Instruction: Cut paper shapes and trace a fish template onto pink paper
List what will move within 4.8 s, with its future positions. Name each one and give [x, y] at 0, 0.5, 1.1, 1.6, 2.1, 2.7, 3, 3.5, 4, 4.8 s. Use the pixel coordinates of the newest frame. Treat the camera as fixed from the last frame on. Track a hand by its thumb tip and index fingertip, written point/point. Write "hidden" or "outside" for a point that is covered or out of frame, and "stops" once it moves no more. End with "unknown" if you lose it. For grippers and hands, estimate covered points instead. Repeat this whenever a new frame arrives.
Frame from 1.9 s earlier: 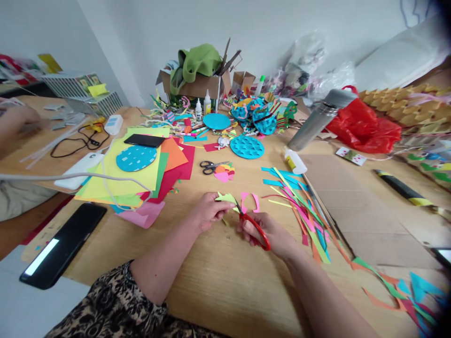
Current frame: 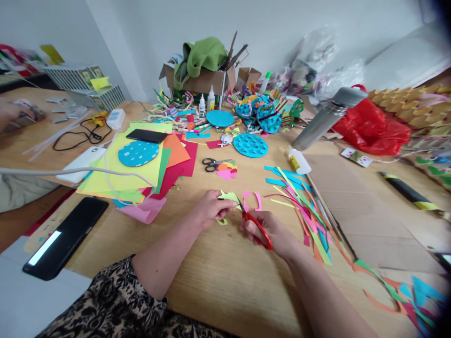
light green paper piece: [229, 200] [233, 205] [235, 207] [235, 210] [236, 212] [236, 212] [236, 212] [237, 212] [238, 213] [234, 210]
left hand: [240, 204]/[230, 205] [240, 194]/[232, 198] [239, 199]/[230, 195] [241, 202]/[238, 204] [242, 203]/[238, 206] [242, 203]/[238, 207] [241, 203]/[237, 207] [241, 203]/[237, 207] [242, 203]/[238, 208] [235, 196]/[232, 199]

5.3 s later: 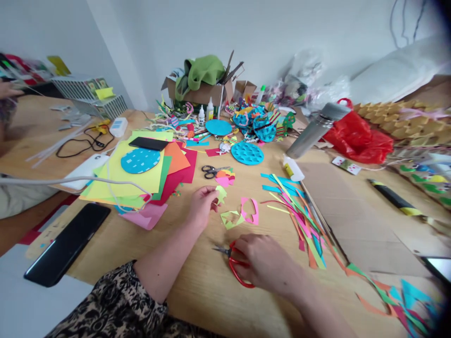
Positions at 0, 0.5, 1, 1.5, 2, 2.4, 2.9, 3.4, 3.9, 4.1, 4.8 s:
red-handled scissors: [238, 262] [233, 254] stops
small light green cutout shape: [221, 193] [226, 194] [225, 182] [231, 178] [230, 175] [218, 173] [218, 173] [218, 173] [218, 173] [218, 173] hidden
small black scissors: [212, 172] [212, 172] [212, 172] [215, 170] [214, 166] [212, 163] [214, 162] [214, 160] [213, 158] [212, 158] [198, 143]
left hand: [223, 192]/[219, 192] [227, 194]/[221, 193] [220, 184]/[218, 184] [214, 179]/[216, 174] [208, 175]/[211, 173] [207, 174]/[209, 172] [208, 175]/[211, 174] stops
right hand: [239, 260]/[242, 262] [237, 226]/[241, 234] [228, 188]/[231, 194] [238, 182]/[235, 184] [235, 180]/[233, 181] [227, 173]/[226, 172] [242, 181]/[234, 179] [228, 187]/[219, 182] [237, 179]/[231, 176] [240, 165]/[237, 164] [222, 147]/[223, 142]

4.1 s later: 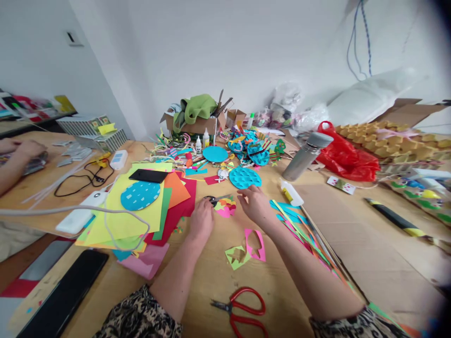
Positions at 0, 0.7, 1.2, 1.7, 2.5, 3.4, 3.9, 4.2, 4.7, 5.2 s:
bunch of white paper templates: [223, 174] [223, 174] [223, 175] [223, 176] [210, 199] [208, 198] [207, 198] [208, 198] [202, 196] [208, 200]
left hand: [209, 209]/[214, 205] [211, 206]/[214, 203] [211, 206]/[214, 203] [211, 206]/[214, 205] [206, 194]/[206, 198] stops
right hand: [239, 195]/[236, 193] [220, 174]/[220, 170] unknown

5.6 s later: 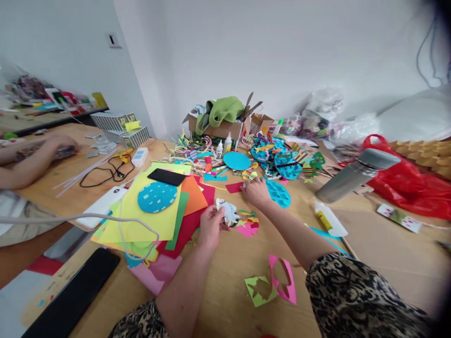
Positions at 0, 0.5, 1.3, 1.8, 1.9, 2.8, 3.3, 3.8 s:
white paper fish template: [228, 213] [227, 213] [233, 215] [239, 186] [238, 187] [235, 212] [244, 257] [245, 252]
bunch of white paper templates: [229, 214] [228, 214] [230, 214] [237, 185] stops
left hand: [227, 207]/[224, 208] [227, 207]/[223, 208] [226, 206]/[222, 208] [224, 204]/[218, 202] [223, 203]/[218, 202] [236, 216]/[231, 216] [240, 271]/[249, 268] [213, 283]/[219, 275]
right hand: [243, 188]/[247, 189] [251, 174]/[249, 177] [224, 208]/[232, 209] [236, 183]/[237, 185] [237, 181]/[238, 181] [243, 203]/[247, 203] [249, 264]/[250, 259] [257, 261]/[250, 254]

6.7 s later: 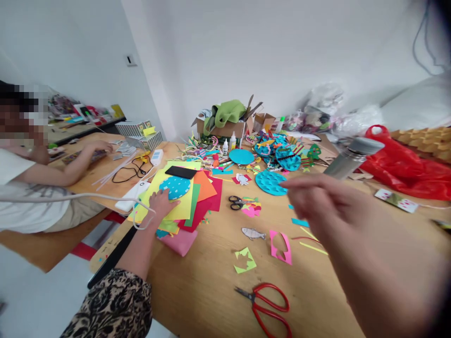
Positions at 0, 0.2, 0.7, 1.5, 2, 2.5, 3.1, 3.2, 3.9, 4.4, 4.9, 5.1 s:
black smartphone: [180, 172] [180, 172] [176, 171] [196, 166] [202, 168] stops
stack of colored paper sheets: [173, 196] [173, 196] [173, 196] [173, 196] [173, 196] [172, 194] [173, 191] [174, 192] [177, 189] [171, 183] [176, 186] [178, 190]
blue polka-dot paper circle: [175, 187] [175, 187] [175, 187] [175, 187] [175, 187] [175, 187] [174, 184] [175, 186] [170, 179] [168, 180] stops
left hand: [177, 201]/[168, 190] [178, 199]/[169, 188] [176, 199]/[170, 191] [173, 198]/[171, 192] [170, 197]/[169, 188] [170, 222]/[169, 201] [161, 203]/[162, 207] [165, 206]/[165, 203] [161, 195]/[158, 201] [166, 195]/[162, 198] [157, 186]/[155, 188] [159, 189]/[156, 190]
right hand: [297, 186]/[278, 188] [217, 174]/[221, 175] [184, 174]/[186, 169] [201, 173]/[207, 162] [188, 219]/[179, 203] [181, 199]/[180, 201] [189, 195]/[190, 197] [187, 192]/[187, 192] [195, 199]/[194, 194] [196, 183]/[193, 183] [199, 193]/[195, 195] [199, 210]/[193, 209]

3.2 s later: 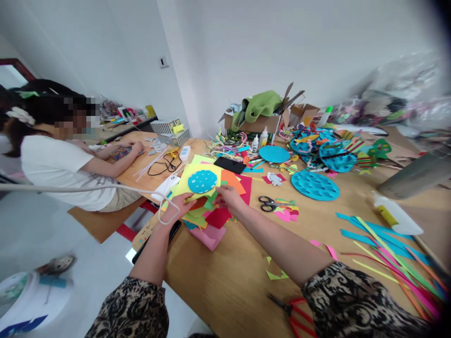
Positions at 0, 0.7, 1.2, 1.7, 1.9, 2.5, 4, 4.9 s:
stack of colored paper sheets: [202, 187] [205, 185] [200, 179] [204, 182] [206, 186] [200, 182] [207, 172] [207, 176]
blue polka-dot paper circle: [202, 181] [198, 174] [196, 175] [194, 171] [195, 172] [197, 174] [188, 176] [191, 171]
left hand: [194, 200]/[193, 197] [190, 189]/[187, 195] [195, 190]/[191, 192] [187, 181]/[185, 182] [189, 184]/[186, 185] unknown
right hand: [215, 188]/[215, 188] [222, 196]/[221, 191] [224, 180]/[221, 180] [227, 190]/[223, 192] [226, 208]/[221, 205] [216, 198]/[212, 190] [203, 188]/[202, 186] [196, 200]/[197, 197]

